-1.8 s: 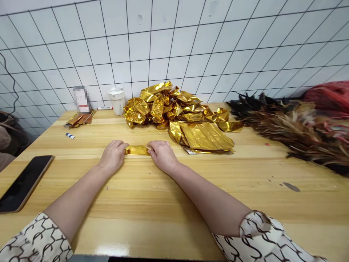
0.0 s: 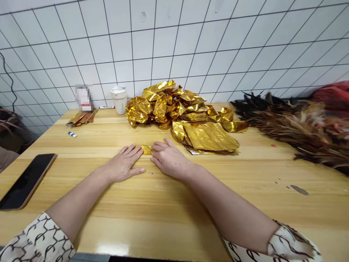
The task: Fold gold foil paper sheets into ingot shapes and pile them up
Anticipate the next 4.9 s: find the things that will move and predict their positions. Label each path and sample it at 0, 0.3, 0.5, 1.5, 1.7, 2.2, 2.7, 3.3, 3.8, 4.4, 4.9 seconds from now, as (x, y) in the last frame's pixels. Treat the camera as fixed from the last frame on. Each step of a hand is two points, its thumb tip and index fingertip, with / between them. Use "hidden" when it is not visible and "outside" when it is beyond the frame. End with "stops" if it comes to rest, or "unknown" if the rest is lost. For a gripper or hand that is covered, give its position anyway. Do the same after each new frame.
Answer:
folded gold foil ingot: (145, 150) (141, 148) (141, 148) (142, 150) (142, 150) (141, 150) (135, 148) (140, 149) stops
left hand: (142, 169)/(144, 151) (145, 173)/(144, 149) (145, 172)/(144, 149) (145, 171)/(140, 150) (145, 172)/(140, 150) (146, 174)/(139, 150) (152, 175)/(145, 149) (131, 159)/(129, 155) (121, 153)/(123, 159) (120, 154)/(123, 159) (123, 153)/(124, 158)
right hand: (151, 159)/(151, 159) (133, 166)/(133, 148) (134, 166)/(137, 146) (141, 166)/(144, 148) (140, 166)/(144, 147) (140, 168)/(142, 149) (141, 168)/(143, 149) (149, 160)/(146, 151) (156, 152)/(157, 157) (158, 151)/(156, 153) (153, 154)/(155, 154)

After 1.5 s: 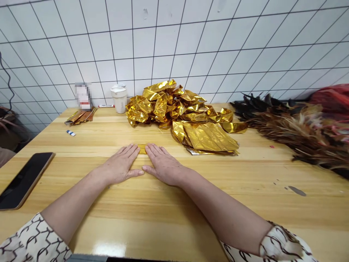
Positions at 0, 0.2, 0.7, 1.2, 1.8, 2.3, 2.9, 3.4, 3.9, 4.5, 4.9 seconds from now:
folded gold foil ingot: (142, 149) (142, 150) (141, 149) (135, 148) (139, 149) (140, 148) (141, 148) (140, 150) (141, 150) (140, 152) (142, 156)
left hand: (144, 171)/(139, 149) (144, 172)/(139, 150) (145, 173)/(138, 150) (151, 175)/(144, 148) (130, 158)/(128, 154) (120, 152)/(123, 158) (119, 154)/(123, 158) (122, 152)/(124, 157) (127, 154)/(126, 155) (126, 152)/(129, 153) (133, 151)/(129, 158)
right hand: (140, 166)/(144, 147) (140, 166)/(143, 147) (139, 168)/(142, 149) (141, 167)/(142, 148) (149, 159)/(145, 151) (155, 152)/(156, 157) (158, 151)/(155, 152) (152, 153)/(154, 154) (156, 152)/(154, 153) (154, 149)/(153, 153) (151, 148)/(153, 154)

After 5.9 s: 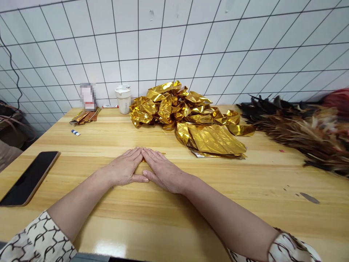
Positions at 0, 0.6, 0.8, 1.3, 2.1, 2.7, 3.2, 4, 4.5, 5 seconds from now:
left hand: (148, 182)/(147, 152) (150, 180)/(149, 154) (149, 173)/(145, 154) (135, 156)/(136, 160) (132, 155)/(132, 156) (132, 155)/(135, 153) (135, 156)/(135, 156) (134, 151)/(134, 155) (144, 156)/(144, 158) (139, 151)/(138, 155)
right hand: (140, 172)/(139, 152) (145, 173)/(146, 152) (146, 171)/(145, 153) (156, 159)/(156, 159) (162, 155)/(162, 155) (163, 156)/(164, 156) (164, 156)/(162, 157) (160, 152)/(160, 153) (150, 157)/(150, 163) (155, 152)/(155, 157)

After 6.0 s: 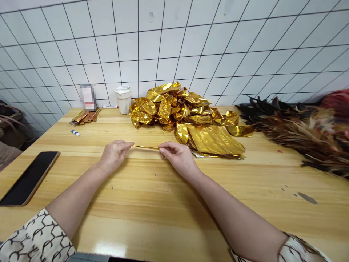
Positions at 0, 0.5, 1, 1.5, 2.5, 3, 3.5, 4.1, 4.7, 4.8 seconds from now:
folded gold foil ingot: (146, 148) (145, 152) (146, 160) (146, 162) (145, 151) (146, 148) (146, 148) (146, 150) (146, 153) (146, 154)
left hand: (127, 147)/(135, 146) (136, 150)/(139, 151) (146, 158)/(144, 164) (141, 157)/(140, 161) (129, 148)/(136, 148) (128, 149)/(138, 148) (137, 153)/(139, 149) (135, 150)/(137, 148) (134, 149)/(137, 155) (134, 150)/(136, 157)
right hand: (158, 149)/(158, 150) (156, 152)/(152, 154) (143, 164)/(147, 163) (150, 159)/(151, 165) (157, 151)/(153, 155) (156, 150)/(156, 148) (156, 151)/(155, 146) (158, 153)/(154, 147) (158, 150)/(153, 153) (158, 150)/(153, 153)

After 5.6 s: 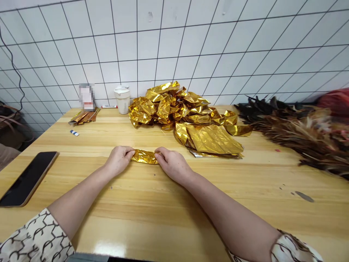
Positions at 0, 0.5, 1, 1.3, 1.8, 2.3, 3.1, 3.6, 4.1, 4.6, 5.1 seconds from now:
folded gold foil ingot: (145, 156) (145, 157) (144, 156) (145, 156) (144, 156) (144, 156) (144, 156) (145, 154) (146, 156) (198, 113) (205, 118)
left hand: (134, 151)/(136, 158) (134, 151)/(135, 159) (134, 150)/(137, 157) (135, 151)/(139, 156) (135, 151)/(138, 157) (135, 150)/(137, 157) (134, 150)/(136, 158) (134, 150)/(136, 156) (138, 148)/(137, 156) (136, 142)/(136, 152) (136, 145)/(135, 156)
right hand: (156, 152)/(153, 153) (154, 153)/(149, 151) (154, 152)/(151, 155) (155, 152)/(153, 157) (155, 152)/(152, 157) (154, 151)/(151, 156) (155, 151)/(150, 156) (156, 150)/(151, 148) (158, 153)/(155, 157) (201, 117)/(201, 122) (208, 121)/(204, 122)

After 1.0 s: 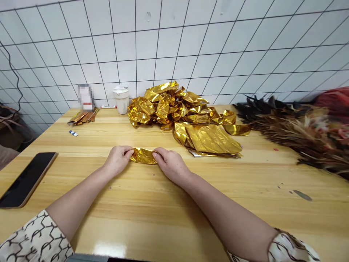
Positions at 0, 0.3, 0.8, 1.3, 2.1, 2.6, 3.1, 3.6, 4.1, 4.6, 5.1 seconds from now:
folded gold foil ingot: (143, 156) (144, 156) (144, 156) (144, 156) (143, 156) (144, 154) (145, 156) (197, 113) (204, 118) hidden hidden
stack of gold foil sheets: (212, 140) (212, 140) (212, 140) (212, 140) (212, 140) (212, 140) (212, 140) (212, 140) (212, 140) (204, 138) (210, 146)
left hand: (133, 150)/(136, 157) (135, 151)/(139, 156) (134, 151)/(137, 157) (134, 150)/(137, 157) (134, 150)/(135, 158) (133, 150)/(135, 156) (138, 148)/(136, 156) (135, 142)/(136, 152) (135, 145)/(134, 156) stops
right hand: (154, 152)/(150, 155) (154, 152)/(152, 157) (154, 152)/(151, 157) (153, 151)/(150, 156) (154, 151)/(150, 156) (155, 150)/(150, 148) (157, 153)/(154, 157) (199, 117)/(200, 122) (207, 121)/(203, 122) (191, 126)/(192, 127) (190, 129)/(192, 129)

